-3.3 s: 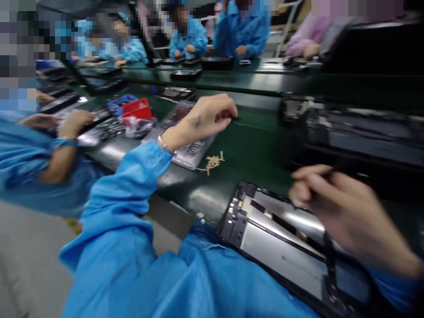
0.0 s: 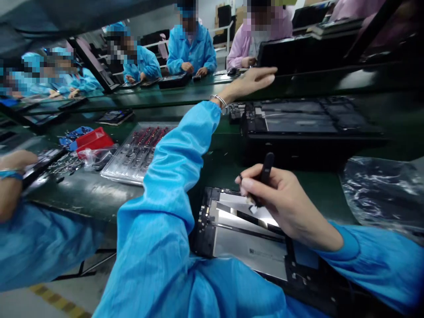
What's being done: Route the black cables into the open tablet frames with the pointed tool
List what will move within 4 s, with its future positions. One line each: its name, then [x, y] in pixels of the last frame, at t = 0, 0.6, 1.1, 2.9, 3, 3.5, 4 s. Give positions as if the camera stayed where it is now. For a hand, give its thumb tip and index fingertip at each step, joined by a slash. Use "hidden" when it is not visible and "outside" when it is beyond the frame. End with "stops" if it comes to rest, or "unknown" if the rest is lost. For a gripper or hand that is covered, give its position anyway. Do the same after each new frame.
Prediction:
black pointed tool: [264, 177] [252, 177] [263, 166] hidden [266, 180] [258, 175] [291, 201]
thin black cable: [246, 193] [234, 179] [240, 171] hidden [233, 196] [237, 183] [252, 196]
right hand: [240, 179]/[242, 182] [235, 176]/[237, 174] [239, 173]/[242, 177] unknown

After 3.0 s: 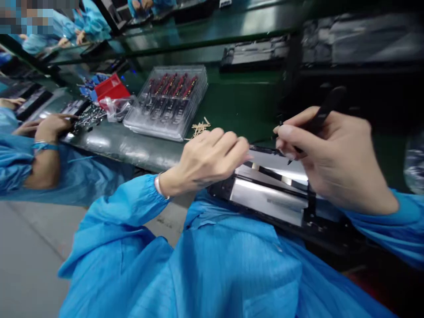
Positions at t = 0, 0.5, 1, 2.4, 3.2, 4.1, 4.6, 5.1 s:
black pointed tool: [318, 120] [303, 119] [332, 156] [337, 164] [328, 168] [307, 185] [291, 198] [291, 204]
open tablet frame: [278, 190] [278, 190] [278, 190] [278, 190] [278, 190] [270, 185] [265, 178] [267, 173]
thin black cable: [264, 143] [274, 124] [282, 139] [292, 152] [295, 152] [279, 145] stops
left hand: [245, 156]/[234, 150] [275, 116]/[256, 133] [258, 144]/[254, 147] [258, 160]/[273, 162] [263, 161]/[279, 159] [290, 147]/[278, 154] [280, 141]/[282, 146] [280, 139]/[291, 137]
right hand: [272, 129]/[282, 134] [270, 121]/[272, 130] [307, 156]/[305, 163] [313, 163]/[311, 167] [313, 166]/[315, 172] unknown

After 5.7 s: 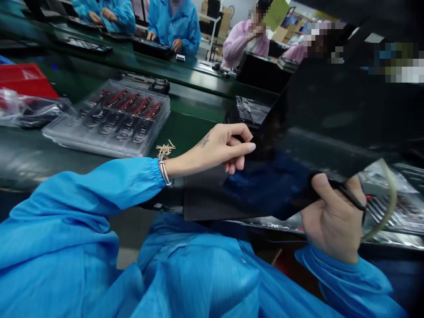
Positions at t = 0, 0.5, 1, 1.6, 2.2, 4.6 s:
black pointed tool: [348, 194] [304, 192] [274, 196] [247, 201] [250, 189] [343, 205]
open tablet frame: [311, 141] [270, 173] [248, 182] [231, 188] [164, 148] [170, 92]
open tablet frame: [252, 111] [252, 111] [252, 111] [252, 111] [252, 111] [249, 182]
left hand: [264, 147]/[246, 149] [239, 153]/[229, 164] [243, 143]/[240, 138] [188, 163]/[190, 157] [146, 119]/[138, 98] [231, 153]/[232, 152]
right hand: [312, 173]/[320, 162] [282, 179]/[279, 169] unknown

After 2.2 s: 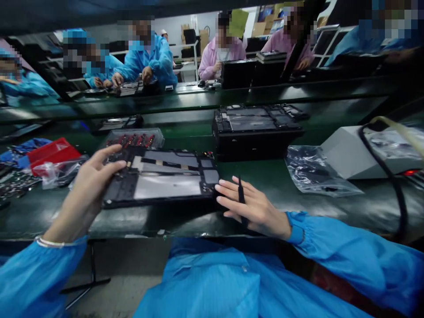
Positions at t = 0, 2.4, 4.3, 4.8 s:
black pointed tool: [242, 200] [369, 193] outside [415, 239]
open tablet frame: [162, 175] [161, 124] stops
open tablet frame: [253, 119] [226, 194] hidden [232, 205]
left hand: [133, 161]/[127, 145] [218, 166]/[223, 163] outside [216, 174]/[215, 172]
right hand: [226, 213]/[219, 201] [341, 188]/[340, 185] outside unknown

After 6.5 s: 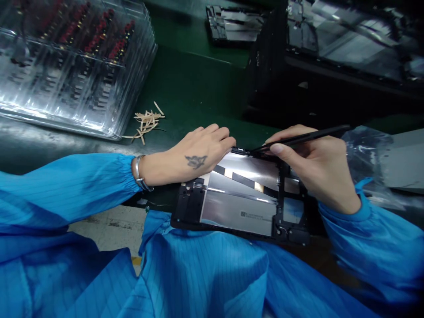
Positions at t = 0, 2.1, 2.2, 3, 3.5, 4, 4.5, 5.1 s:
black pointed tool: [305, 138] [261, 139] [241, 127] [253, 153] [260, 139] [257, 139] [325, 118] hidden
thin black cable: hidden [146, 12] [163, 37] [232, 144] [224, 126] [226, 134] [261, 112] [253, 156]
left hand: [224, 148]/[225, 149] [123, 11]/[148, 22] [218, 171]/[228, 150] [220, 138]/[212, 146] [135, 101]/[145, 107] [248, 106]/[229, 134] [260, 133]/[254, 110] unknown
right hand: [269, 144]/[266, 145] [240, 138]/[224, 144] [217, 136]/[219, 161] [230, 149]/[221, 155] [226, 140]/[222, 145] [226, 134]/[224, 146] [258, 114]/[252, 134] unknown

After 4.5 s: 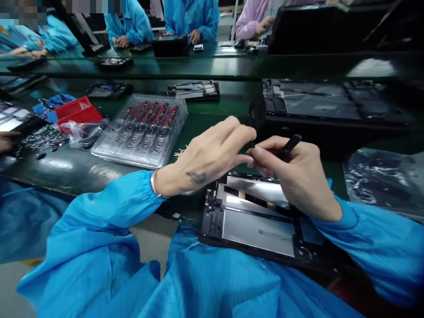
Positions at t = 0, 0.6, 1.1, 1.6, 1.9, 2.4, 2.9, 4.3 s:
black pointed tool: [287, 149] hidden hidden [288, 173] [294, 166] [283, 169] [311, 190] [310, 183]
thin black cable: [252, 148] [248, 170] [242, 181] [236, 189] [255, 170] [248, 162] [272, 186] [274, 184]
left hand: [253, 159]/[249, 147] [240, 155]/[238, 158] [176, 222]/[180, 220] [208, 214]/[205, 204] [248, 168]/[234, 177] [250, 159]/[240, 167] [245, 177]/[245, 179] [248, 189]/[259, 187]

